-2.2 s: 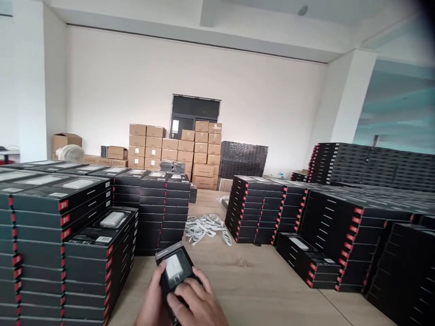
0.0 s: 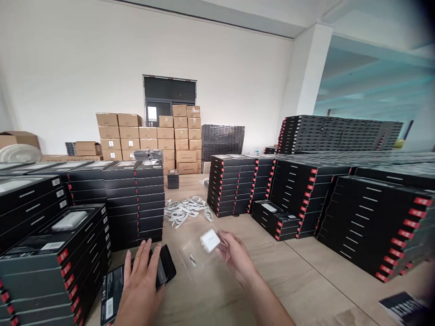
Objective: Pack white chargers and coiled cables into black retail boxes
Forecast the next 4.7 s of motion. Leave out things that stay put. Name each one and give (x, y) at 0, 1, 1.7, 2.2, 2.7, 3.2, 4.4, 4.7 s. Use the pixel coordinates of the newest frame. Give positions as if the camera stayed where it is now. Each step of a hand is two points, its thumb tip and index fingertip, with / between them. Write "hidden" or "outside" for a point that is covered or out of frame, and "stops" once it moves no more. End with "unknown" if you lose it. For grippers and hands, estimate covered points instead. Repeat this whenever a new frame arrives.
clear tray with white charger: (202, 248) (195, 286) (198, 315) stops
coiled white cable: (208, 214) (206, 219) (173, 281) (174, 278) (178, 270) (179, 269) (186, 267) (185, 263)
left hand: (154, 275)/(162, 245) (198, 286)/(198, 263) (177, 264)/(185, 267) (182, 276)/(183, 278) (182, 270)/(183, 275) (182, 271)/(183, 274) (181, 268)/(183, 282) (182, 268)/(187, 274)
right hand: (217, 232)/(216, 236) (209, 225)/(203, 223) (186, 259)/(183, 260) (191, 249)/(190, 259) (193, 253)/(190, 254) (194, 250)/(193, 253) (200, 246)/(195, 251) (204, 241)/(198, 245)

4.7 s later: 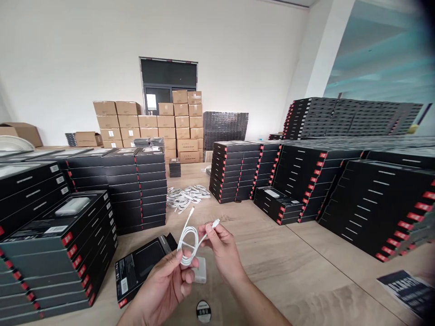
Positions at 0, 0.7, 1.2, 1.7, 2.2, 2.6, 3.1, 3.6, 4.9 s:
coiled white cable: (188, 244) (188, 248) (191, 253) (191, 256) (186, 259) (197, 254) (194, 257) (206, 266) (187, 259)
left hand: (186, 250)/(190, 255) (185, 255)/(190, 255) (192, 266)/(195, 264) (189, 267)/(188, 265) (187, 247)/(186, 267) (186, 251)/(193, 270) (186, 253)/(190, 275) (208, 274)/(210, 278) (190, 251)/(192, 266)
right hand: (207, 224)/(201, 228) (207, 225)/(199, 233) (197, 232)/(196, 247) (195, 251)/(191, 268) (192, 246)/(187, 248) (219, 221)/(216, 231) (218, 220)/(217, 226) (210, 223)/(204, 246) (193, 244)/(192, 240)

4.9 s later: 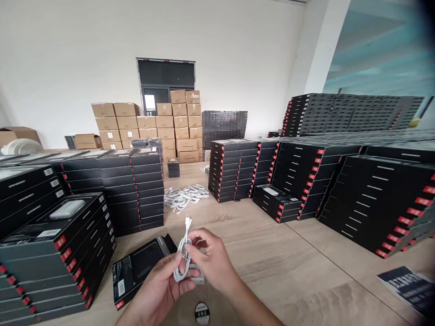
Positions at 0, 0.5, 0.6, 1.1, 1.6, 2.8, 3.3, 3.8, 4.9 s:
coiled white cable: (182, 259) (186, 256) (186, 256) (185, 255) (182, 258) (185, 252) (186, 252) (184, 249) (177, 253)
left hand: (186, 251)/(187, 266) (184, 255)/(187, 273) (183, 253)/(186, 275) (182, 250)/(188, 266) (179, 246)/(188, 258) (185, 257)/(185, 258) (180, 249)/(190, 253) (186, 253)/(188, 267) (187, 256)/(184, 262)
right hand: (189, 244)/(188, 240) (198, 229)/(202, 234) (198, 229)/(203, 233) (193, 235)/(197, 236) (187, 243)/(191, 247) (191, 236)/(193, 239) (201, 227)/(202, 230) (196, 242)/(185, 233) (184, 240)/(185, 255)

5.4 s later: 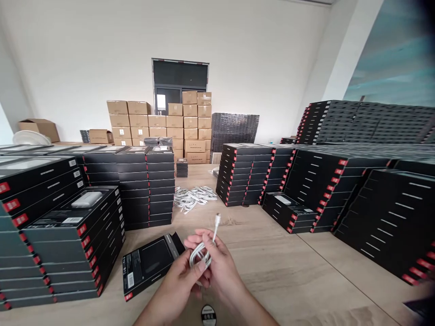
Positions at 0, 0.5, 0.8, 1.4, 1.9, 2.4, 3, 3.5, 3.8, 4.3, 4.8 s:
clear tray with white charger: (207, 301) (208, 291) (197, 246) (180, 233) (180, 237) (178, 237) (174, 233) (179, 234) (179, 245) (180, 252) (183, 259)
coiled white cable: (200, 255) (231, 249) (220, 248) (190, 248) (188, 250) (185, 252) (180, 250) (186, 250) (189, 260) (189, 268) (189, 279)
left hand: (204, 257)/(206, 260) (191, 293)/(191, 301) (193, 255)/(183, 236) (186, 243)/(180, 249) (189, 246)/(178, 251) (186, 243)/(178, 250) (181, 239)/(176, 241) (190, 254)/(186, 231) (186, 250)/(186, 231) (186, 249)/(184, 227) (185, 259)/(186, 236)
right hand: (207, 230)/(201, 228) (229, 220)/(227, 224) (225, 223)/(215, 219) (206, 233)/(196, 222) (192, 249)/(191, 231) (190, 242)/(190, 228) (195, 239)/(193, 237) (203, 233)/(202, 238) (200, 236)/(198, 238) (198, 238)/(194, 228) (197, 243)/(187, 236)

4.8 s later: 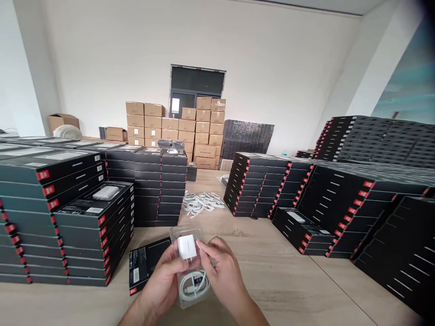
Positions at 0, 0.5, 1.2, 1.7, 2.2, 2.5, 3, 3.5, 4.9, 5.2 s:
black retail box: (152, 264) (152, 264) (152, 264) (152, 264) (152, 264) (152, 264) (152, 264) (157, 273) (178, 264) (209, 263)
clear tray with white charger: (190, 264) (181, 259) (180, 259) (179, 255) (181, 260) (182, 260) (193, 279) (213, 232) (212, 251) (207, 259)
coiled white cable: (194, 284) (184, 277) (183, 277) (183, 274) (182, 280) (183, 279) (191, 302) (203, 236) (198, 261) (210, 276)
left hand: (191, 264)/(194, 241) (183, 259)/(184, 237) (184, 256)/(183, 229) (180, 259)/(183, 233) (179, 264)/(187, 240) (180, 262)/(186, 239) (190, 272)/(195, 248) (173, 278)/(180, 252) (195, 285)/(192, 229) (197, 266)/(186, 230)
right hand: (203, 250)/(194, 242) (197, 264)/(188, 234) (196, 254)/(187, 235) (198, 256)/(198, 231) (189, 273)/(187, 245) (194, 282)/(187, 248) (211, 247)/(206, 232) (230, 237)/(236, 231) (218, 254)/(213, 238) (234, 234)/(228, 237)

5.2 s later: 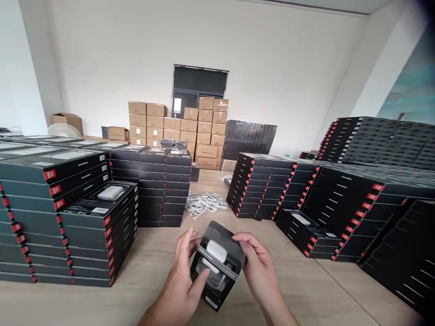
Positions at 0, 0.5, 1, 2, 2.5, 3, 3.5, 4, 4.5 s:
black retail box: (216, 266) (206, 266) (208, 275) (117, 192) (99, 189) (103, 190) stops
clear tray with white charger: (213, 262) (205, 269) (207, 277) (120, 183) (102, 180) (110, 183) stops
coiled white cable: (217, 279) (216, 270) (217, 280) hidden hidden hidden hidden hidden hidden
black retail box: (309, 225) (309, 225) (309, 225) (309, 225) (309, 225) (309, 225) (310, 229) (181, 250) (179, 240)
left hand: (203, 268)/(192, 231) (191, 253)/(198, 250) (194, 253)/(201, 250) (161, 228)/(157, 222) unknown
right hand: (241, 236)/(234, 240) (225, 250)/(224, 250) (223, 255)/(219, 255) (134, 178)/(143, 174) (88, 212)/(102, 182) (164, 222)/(163, 209) (312, 236)/(305, 224) (183, 279)/(187, 234) (191, 274)/(186, 243)

